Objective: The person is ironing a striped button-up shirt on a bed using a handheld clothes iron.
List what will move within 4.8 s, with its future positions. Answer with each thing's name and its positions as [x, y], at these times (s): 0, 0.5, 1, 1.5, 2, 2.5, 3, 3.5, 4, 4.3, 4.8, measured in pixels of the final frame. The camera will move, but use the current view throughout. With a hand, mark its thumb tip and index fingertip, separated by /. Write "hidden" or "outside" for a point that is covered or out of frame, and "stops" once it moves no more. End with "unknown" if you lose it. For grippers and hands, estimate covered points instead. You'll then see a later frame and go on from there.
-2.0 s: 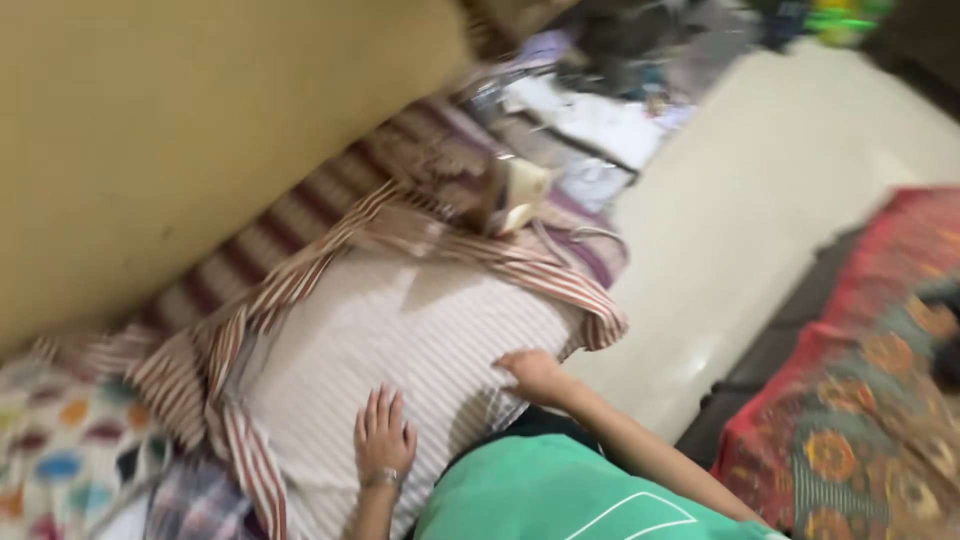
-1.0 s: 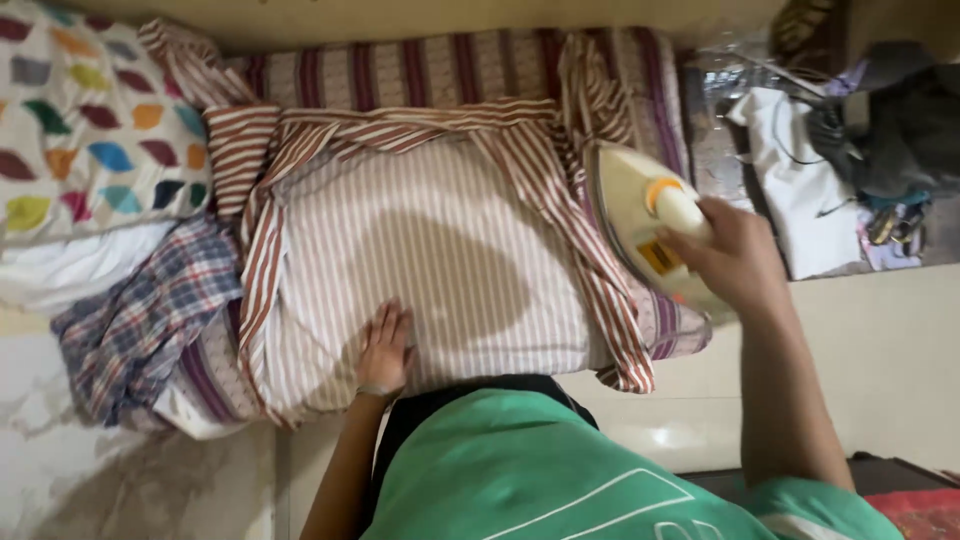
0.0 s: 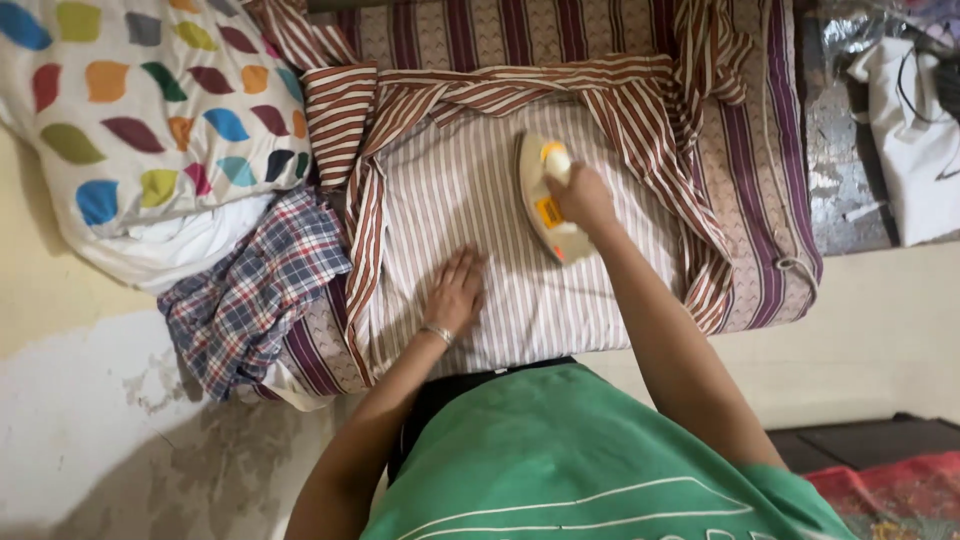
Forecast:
cream and orange clothes iron: [552, 197] [540, 290] stops
red and white striped shirt: [518, 210] [505, 219] [504, 236] [504, 236] [514, 224] [539, 215] [544, 213] [553, 203] [549, 200] [561, 195] [550, 206]
left hand: [482, 291]/[478, 256] [526, 201]/[535, 174] [661, 371]/[667, 348] [629, 407]/[628, 406] [566, 196]/[575, 193] [483, 66]/[546, 76] [503, 7]/outside [509, 3]/[483, 9] [551, 27]/[548, 14] [570, 99]/[604, 82] [583, 100]/[594, 77]
right hand: [545, 180]/[569, 181] [657, 296]/[661, 281] [707, 314]/[742, 312] [783, 294]/[771, 290] [689, 260]/[687, 245] [672, 161]/[664, 137] [673, 82]/[679, 61] [681, 52]/[689, 47] [700, 53]/[712, 54] [701, 127]/[723, 111] [669, 177]/[691, 157]

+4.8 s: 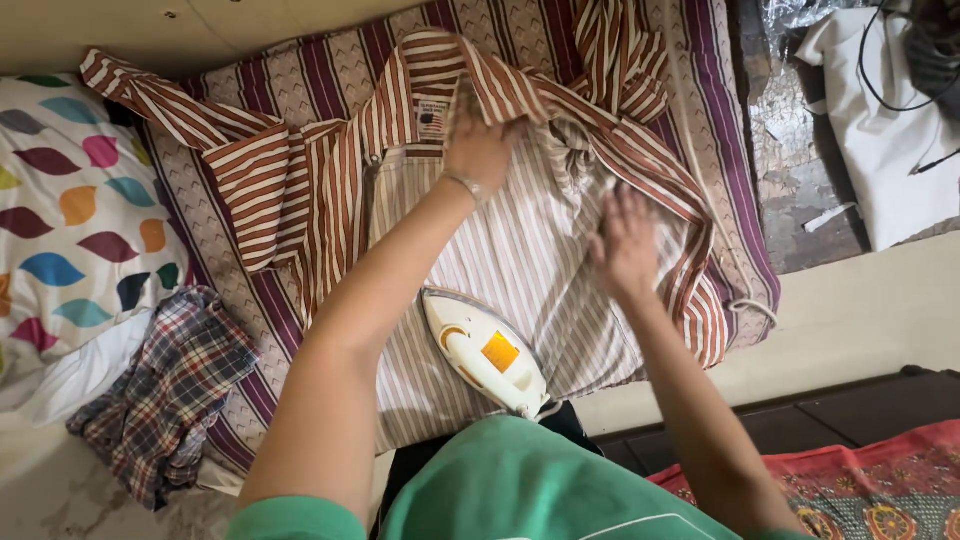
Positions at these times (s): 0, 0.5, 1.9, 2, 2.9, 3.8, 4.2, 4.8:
cream and orange clothes iron: [485, 351] [485, 351] [494, 271] [507, 310] [450, 160] [524, 322] [495, 133] [554, 328]
left hand: [492, 153]/[502, 123] [377, 217]/[367, 183] [411, 268]/[390, 230] [391, 241]/[358, 196] [321, 193]/[301, 154] [461, 244]/[446, 202] [432, 318]/[420, 279] [486, 268]/[474, 228]
right hand: [598, 225]/[621, 197] [564, 314]/[566, 290] [485, 269]/[500, 282] [490, 307]/[505, 320] [427, 144]/[453, 151] [515, 326]/[532, 333] [476, 102]/[497, 106] [545, 324]/[563, 327]

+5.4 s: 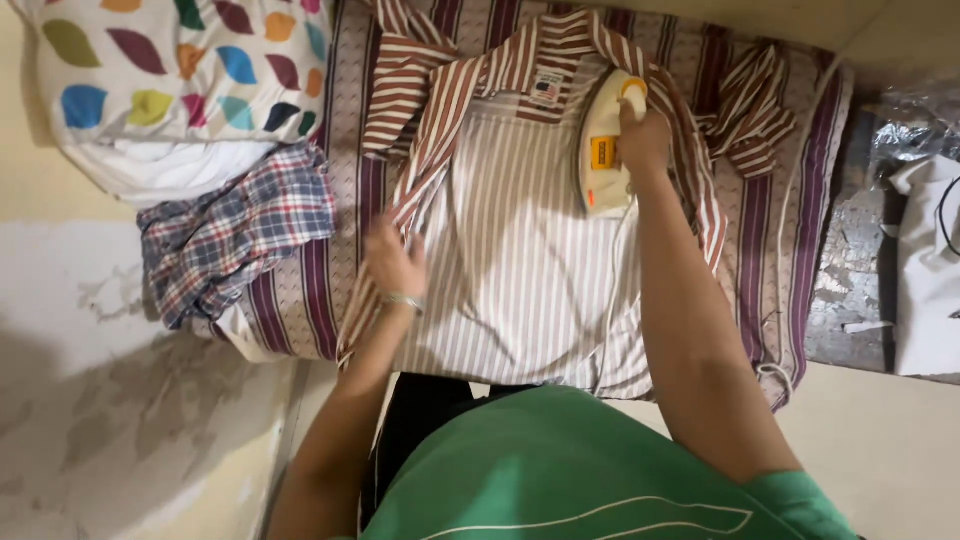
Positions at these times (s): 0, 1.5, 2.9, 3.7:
cream and orange clothes iron: [614, 143] [451, 225] [533, 153] [527, 283]
left hand: [424, 234]/[398, 207] [416, 99]/[402, 69] [444, 195]/[443, 159] [492, 203]/[500, 159]
right hand: [620, 107]/[630, 127] [454, 204]/[470, 219] [528, 138]/[558, 144] [530, 274]/[553, 284]

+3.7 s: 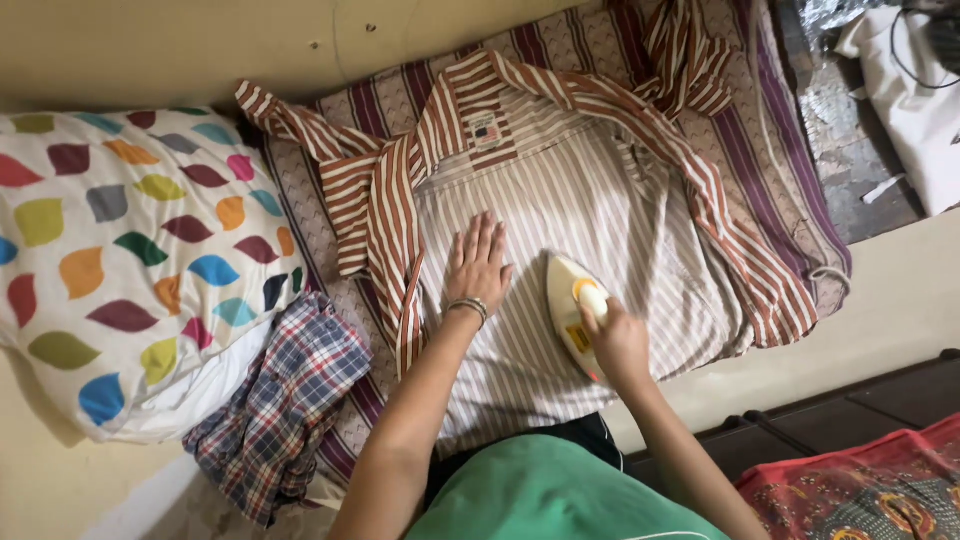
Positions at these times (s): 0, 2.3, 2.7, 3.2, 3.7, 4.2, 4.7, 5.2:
cream and orange clothes iron: [582, 316] [546, 258] [532, 184] [521, 261] [530, 188] [599, 319] [561, 241] [564, 389]
right hand: [582, 308]/[605, 305] [529, 245]/[555, 242] [521, 158]/[549, 163] [507, 251]/[536, 244] [519, 159]/[553, 166] [589, 303]/[615, 302] [545, 229]/[571, 226] [561, 426]/[566, 389]

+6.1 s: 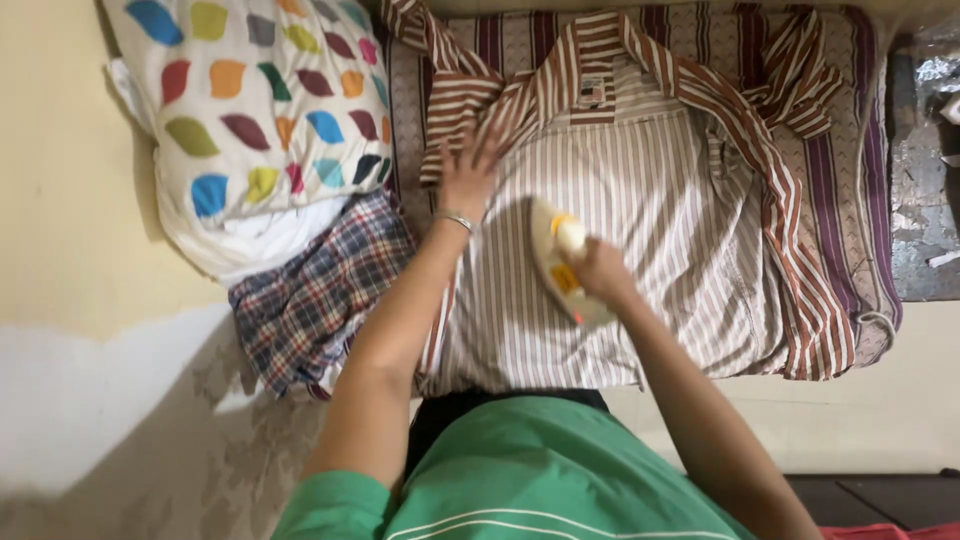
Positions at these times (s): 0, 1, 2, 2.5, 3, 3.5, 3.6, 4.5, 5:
cream and orange clothes iron: [567, 260] [480, 255] [491, 200] [522, 251] [556, 274] [526, 143] [520, 178] [483, 212] [454, 258]
red and white striped shirt: [615, 214] [581, 201] [604, 204] [604, 204] [604, 204] [604, 204] [604, 204] [569, 227] [560, 231]
left hand: [473, 180]/[492, 149] [422, 184]/[429, 126] [443, 236]/[443, 199] [466, 233]/[471, 196] [497, 224]/[486, 189] [478, 284]/[472, 241] [464, 291]/[451, 244] [381, 280]/[376, 266] [376, 289]/[375, 273]
right hand: [558, 243]/[578, 251] [464, 235]/[487, 242] [485, 188]/[511, 191] [515, 237]/[539, 242] [552, 271]/[576, 272] [511, 122]/[532, 131] [508, 159]/[528, 168] [471, 189]/[489, 200] [444, 235]/[457, 248]

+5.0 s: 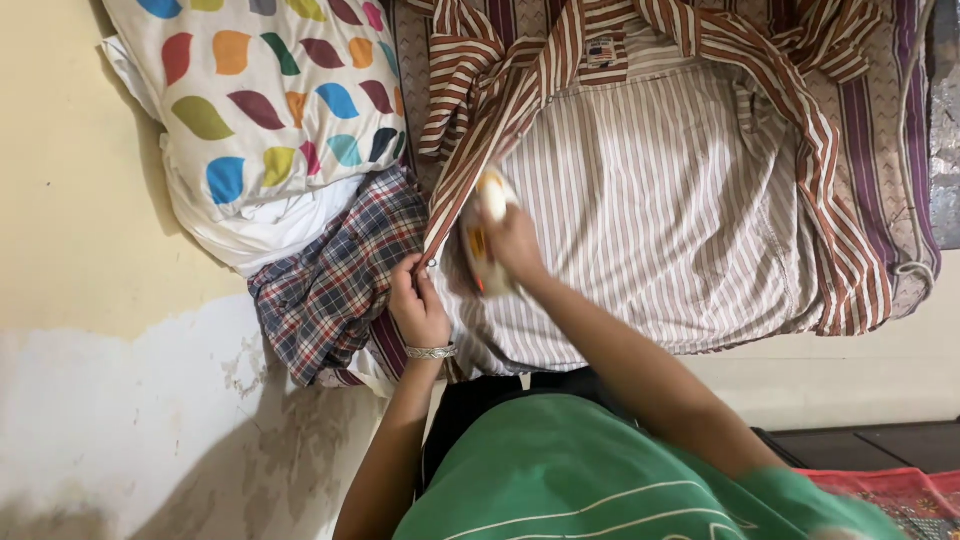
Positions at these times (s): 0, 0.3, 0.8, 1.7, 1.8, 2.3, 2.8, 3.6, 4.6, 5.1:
cream and orange clothes iron: [490, 233] [481, 190] [496, 255] [497, 178] [505, 191] [523, 190] [591, 149] [641, 99] [555, 146] [597, 160]
red and white striped shirt: [633, 183] [628, 187] [641, 200] [633, 183] [626, 185] [611, 186] [630, 172] [643, 156] [618, 182] [616, 187]
left hand: [419, 271]/[417, 255] [425, 273]/[416, 255] [415, 265]/[408, 251] [497, 197]/[472, 171] [500, 208]/[476, 182] [515, 196]/[493, 171] [575, 164]/[575, 134] [637, 97]/[625, 82] [541, 152]/[530, 132] [585, 167]/[582, 146]
right hand: [479, 209]/[491, 222] [471, 166]/[484, 177] [480, 239]/[496, 252] [791, 137]/[856, 121] [786, 103]/[849, 89] [800, 79]/[823, 66] [795, 37]/[838, 4] [775, 40]/outside [802, 176]/[813, 173] [837, 180]/[865, 176]

